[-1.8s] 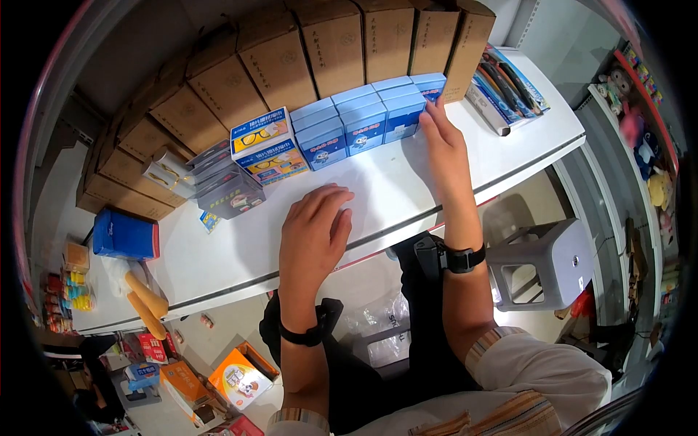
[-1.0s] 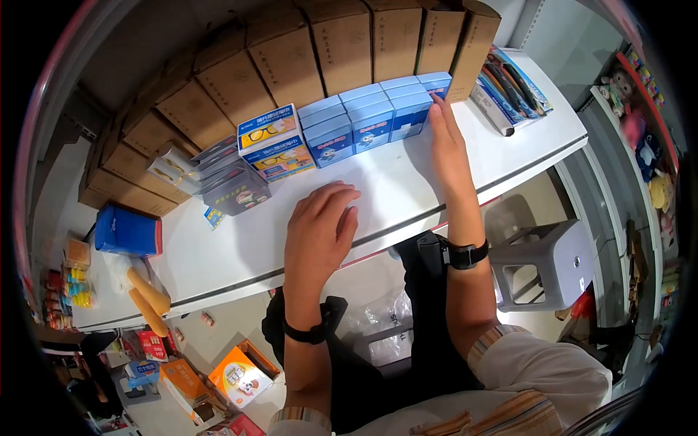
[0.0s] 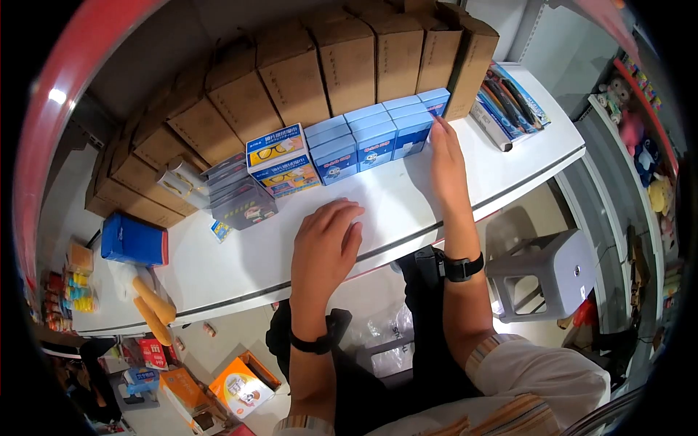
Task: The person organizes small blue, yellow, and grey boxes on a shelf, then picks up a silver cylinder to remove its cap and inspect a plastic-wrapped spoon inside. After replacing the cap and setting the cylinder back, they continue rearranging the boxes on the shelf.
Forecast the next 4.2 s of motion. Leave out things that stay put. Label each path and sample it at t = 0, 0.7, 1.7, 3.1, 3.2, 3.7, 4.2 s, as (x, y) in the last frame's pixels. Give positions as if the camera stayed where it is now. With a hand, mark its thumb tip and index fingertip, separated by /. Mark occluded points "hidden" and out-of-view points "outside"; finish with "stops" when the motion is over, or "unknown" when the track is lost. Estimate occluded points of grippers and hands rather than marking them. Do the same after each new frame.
left hand: (357, 226)/(360, 209) (349, 224)/(348, 205) (343, 219)/(338, 197) (344, 218)/(347, 195) stops
right hand: (439, 124)/(430, 119) (432, 126)/(441, 111) (442, 122)/(440, 107) (388, 164)/(383, 156) (387, 165)/(382, 156) (404, 148)/(433, 118) (387, 151)/(430, 116)

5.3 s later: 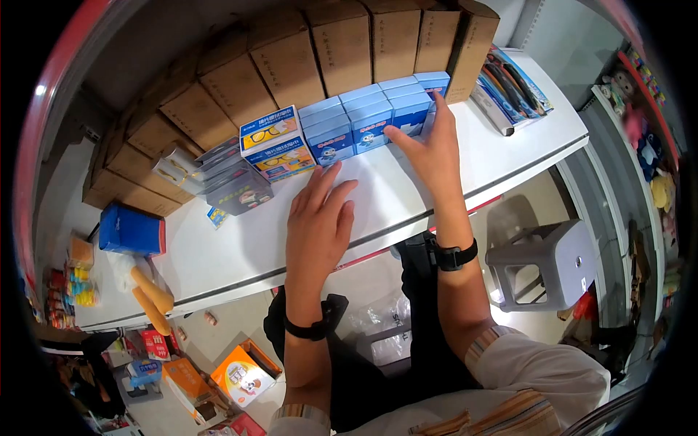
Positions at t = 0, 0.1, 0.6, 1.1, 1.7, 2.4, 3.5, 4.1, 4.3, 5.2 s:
left hand: (346, 205)/(351, 185) (347, 204)/(351, 184) (350, 207)/(352, 185) (352, 208)/(352, 185) (356, 211)/(351, 186) stops
right hand: (387, 132)/(438, 94) (389, 133)/(445, 91) (394, 134)/(447, 80) (394, 128)/(431, 78) (411, 108)/(436, 79) (432, 100)/(434, 78) (437, 100)/(437, 80) (435, 102)/(436, 82) (436, 103)/(436, 81) (440, 100)/(442, 80)

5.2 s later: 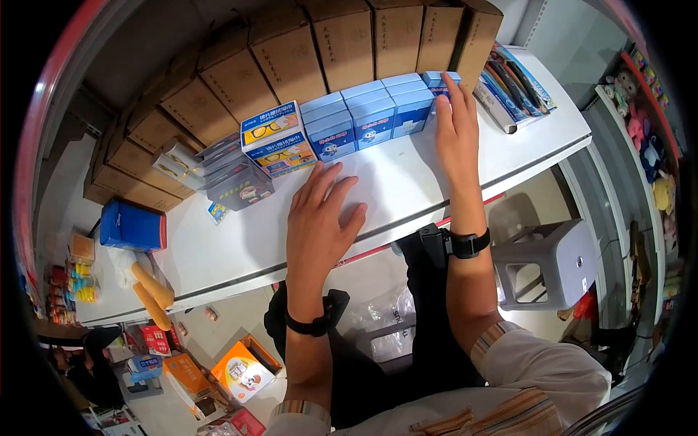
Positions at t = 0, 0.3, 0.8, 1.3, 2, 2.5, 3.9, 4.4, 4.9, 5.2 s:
right hand: (442, 96)/(444, 77) (441, 97)/(444, 77) (433, 96)/(439, 76) (431, 99)/(437, 78) (437, 98)/(436, 78) (440, 97)/(442, 77) (444, 108)/(453, 78) (440, 102)/(450, 90) (438, 97)/(436, 86) (442, 98)/(434, 85)

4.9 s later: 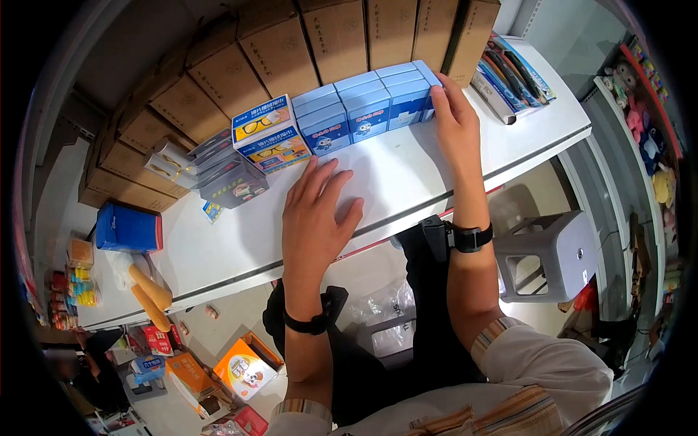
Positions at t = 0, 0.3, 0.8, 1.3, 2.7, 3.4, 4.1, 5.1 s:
small blue box: (428, 81) (428, 81) (428, 82) (429, 84) (437, 84) (450, 88) (447, 84) (426, 80)
right hand: (434, 88)/(433, 76) (439, 89)/(430, 75) (425, 111)/(431, 74) (426, 110)/(434, 78) (447, 119)/(437, 61) (433, 92)/(460, 74) (442, 99)/(449, 71) (410, 119)/(431, 75)

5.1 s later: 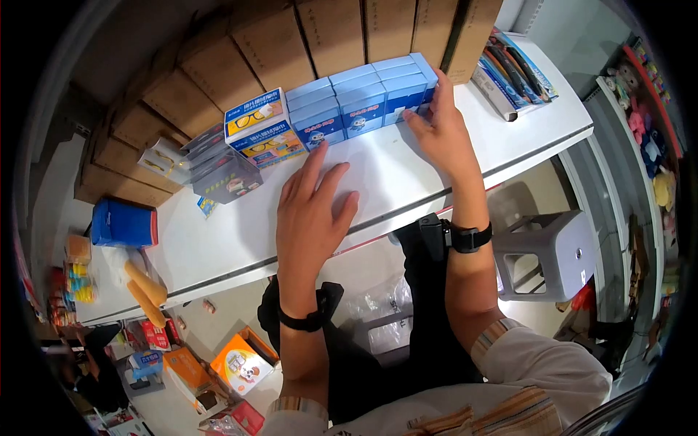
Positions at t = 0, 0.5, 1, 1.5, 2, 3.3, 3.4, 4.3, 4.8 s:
silver cylinder cutlery case: (180, 175) (180, 175) (180, 175) (180, 175) (180, 175) (186, 184) (184, 183) (240, 239) (320, 207)
silver cap with gold clip: (155, 162) (155, 162) (155, 162) (155, 162) (155, 162) (157, 163) (159, 161) (194, 195) (320, 170)
left hand: (350, 196)/(343, 168) (314, 181)/(291, 151) (315, 180)/(277, 143) (318, 184)/(284, 144) (318, 187)/(295, 153) (186, 198)/(161, 187) (180, 190)/(154, 179) (200, 214)/(213, 181) (322, 195)/(334, 178)
right hand: (408, 113)/(431, 69) (408, 105)/(423, 74) (407, 103)/(420, 77) (411, 105)/(421, 77) (403, 110)/(421, 76) (409, 99)/(437, 67) (413, 95)/(441, 65) (473, 96)/(460, 88) (316, 181)/(317, 178)

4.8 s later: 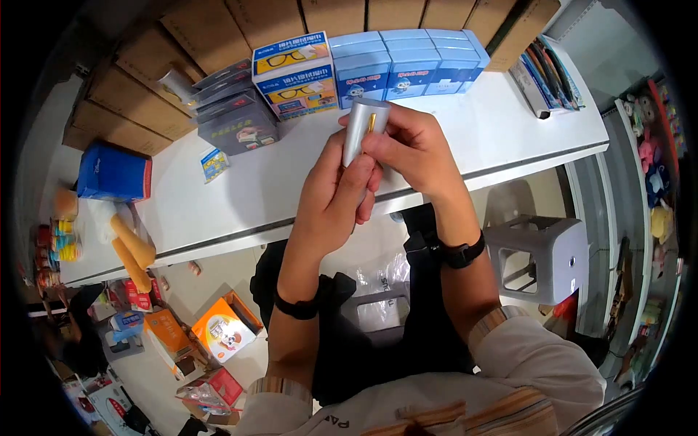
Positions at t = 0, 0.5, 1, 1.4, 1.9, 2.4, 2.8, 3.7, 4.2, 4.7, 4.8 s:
silver cylinder cutlery case: (353, 169) (365, 177) (354, 185) (351, 185) (347, 186) (348, 202) (351, 201) (354, 201) (355, 194) (353, 184) (355, 184)
silver cap with gold clip: (365, 126) (452, 91) (432, 106) (426, 105) (399, 148) (418, 141) (439, 120) (433, 128) (430, 121) (416, 142) (414, 141)
plastic-wrapped metal spoon: hidden (376, 139) (360, 126) (365, 119) (358, 115) (380, 116) (393, 104) (375, 136) (367, 131) (364, 119) (365, 119)
left hand: (363, 155)/(374, 138) (381, 168)/(381, 162) (365, 155)/(365, 138) (360, 154)/(361, 127) (352, 152)/(363, 135) (346, 158)/(373, 155) (348, 153)/(370, 150) (368, 172)/(383, 148) (357, 166)/(377, 144) (368, 163)/(374, 139) (371, 162)/(376, 139)
right hand: (357, 138)/(355, 135) (471, 83)/(428, 79) (447, 91)/(412, 85) (439, 93)/(409, 87) (387, 156)/(364, 118) (436, 141)/(369, 119) (479, 116)/(389, 86) (470, 124)/(392, 98) (412, 128)/(410, 109) (379, 148)/(386, 127) (379, 147)/(382, 126)

